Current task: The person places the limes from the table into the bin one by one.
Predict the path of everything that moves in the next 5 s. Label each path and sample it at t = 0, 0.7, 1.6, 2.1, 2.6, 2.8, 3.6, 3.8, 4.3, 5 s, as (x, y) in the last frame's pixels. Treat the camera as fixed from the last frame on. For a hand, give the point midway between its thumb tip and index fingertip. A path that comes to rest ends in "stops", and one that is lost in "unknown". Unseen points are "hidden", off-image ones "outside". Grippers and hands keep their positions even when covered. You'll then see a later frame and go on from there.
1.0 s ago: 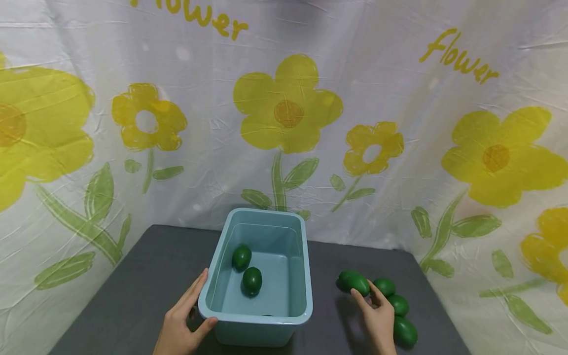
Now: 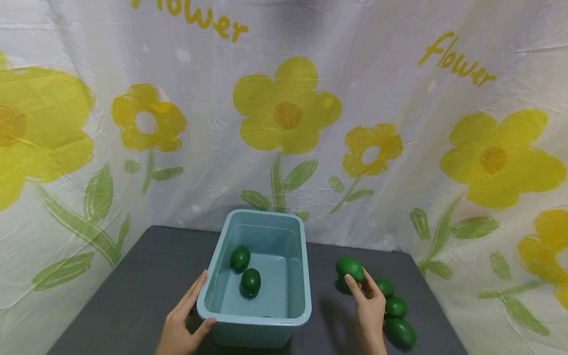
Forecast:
green lime: (350, 269) (338, 255) (322, 246) (312, 246) (299, 246) (295, 247) (229, 311) stops
right hand: (347, 266) (335, 253) (319, 246) (308, 246) (296, 244) (291, 245) (291, 248) (293, 251) (307, 260) (325, 271)

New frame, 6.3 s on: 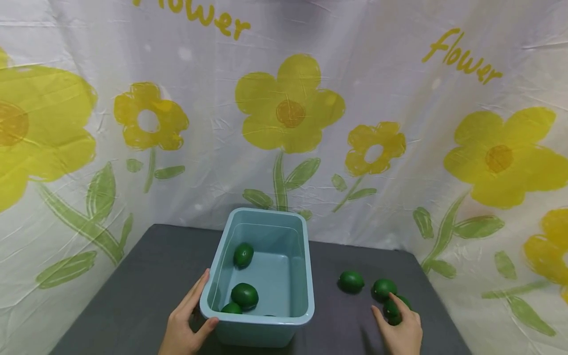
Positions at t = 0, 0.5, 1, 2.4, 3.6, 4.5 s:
green lime: (403, 330) (401, 327) (405, 328) (397, 316) (359, 297) (342, 279)
right hand: (376, 300) (391, 313) (398, 319) (393, 316) (354, 289) (337, 273)

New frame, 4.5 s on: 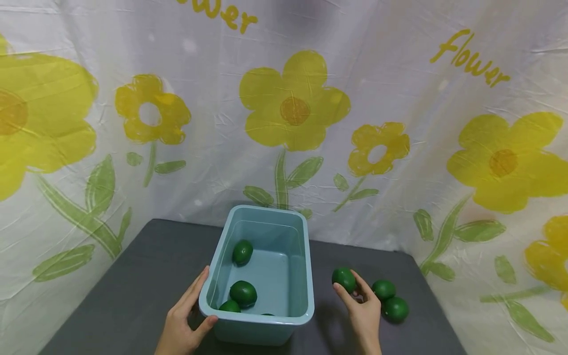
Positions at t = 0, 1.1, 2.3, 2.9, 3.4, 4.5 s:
green lime: (343, 280) (337, 260) (306, 253) (295, 251) (267, 254) (267, 254)
right hand: (337, 273) (332, 254) (299, 248) (287, 246) (288, 247) (308, 256)

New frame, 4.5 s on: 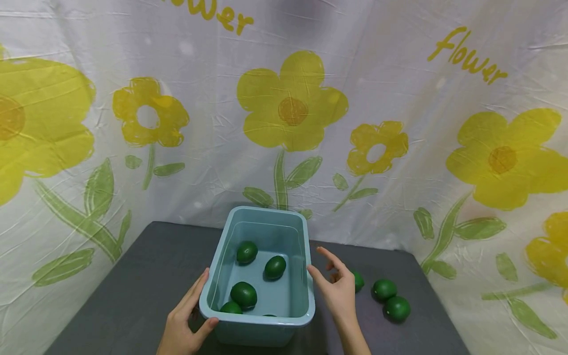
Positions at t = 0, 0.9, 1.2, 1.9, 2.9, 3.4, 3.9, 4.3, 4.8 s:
green lime: (357, 281) (357, 281) (357, 281) (349, 282) (349, 280) (348, 277) (348, 275) (346, 279) (344, 285)
right hand: (308, 256) (332, 270) (336, 275) (337, 280) (343, 283) (347, 276) (347, 275) (344, 280) (342, 285)

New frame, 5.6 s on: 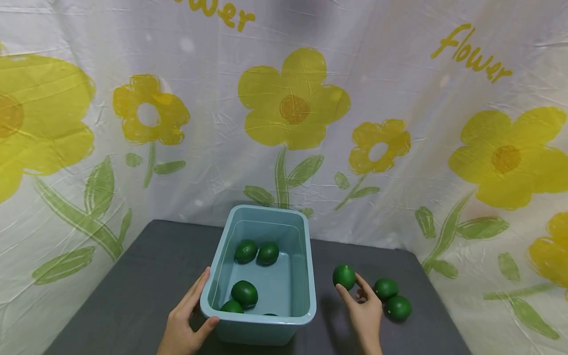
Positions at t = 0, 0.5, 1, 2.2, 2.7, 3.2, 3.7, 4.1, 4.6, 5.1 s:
green lime: (344, 277) (344, 269) (336, 262) (306, 257) (288, 270) (274, 289) stops
right hand: (340, 275) (339, 267) (332, 261) (302, 256) (296, 255) (300, 257) (311, 261) (324, 268) (341, 277) (359, 288)

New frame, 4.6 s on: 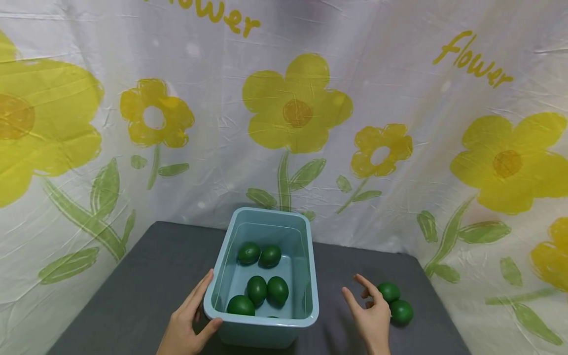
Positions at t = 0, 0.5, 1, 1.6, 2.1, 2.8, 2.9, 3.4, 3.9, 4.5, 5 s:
green lime: (401, 313) (401, 313) (401, 313) (398, 312) (399, 312) (401, 312) (401, 311) (395, 307) (383, 299) (369, 295) (353, 295)
right hand: (343, 280) (361, 291) (383, 297) (389, 304) (394, 308) (398, 309) (398, 308) (389, 305) (377, 296) (363, 291) (348, 290)

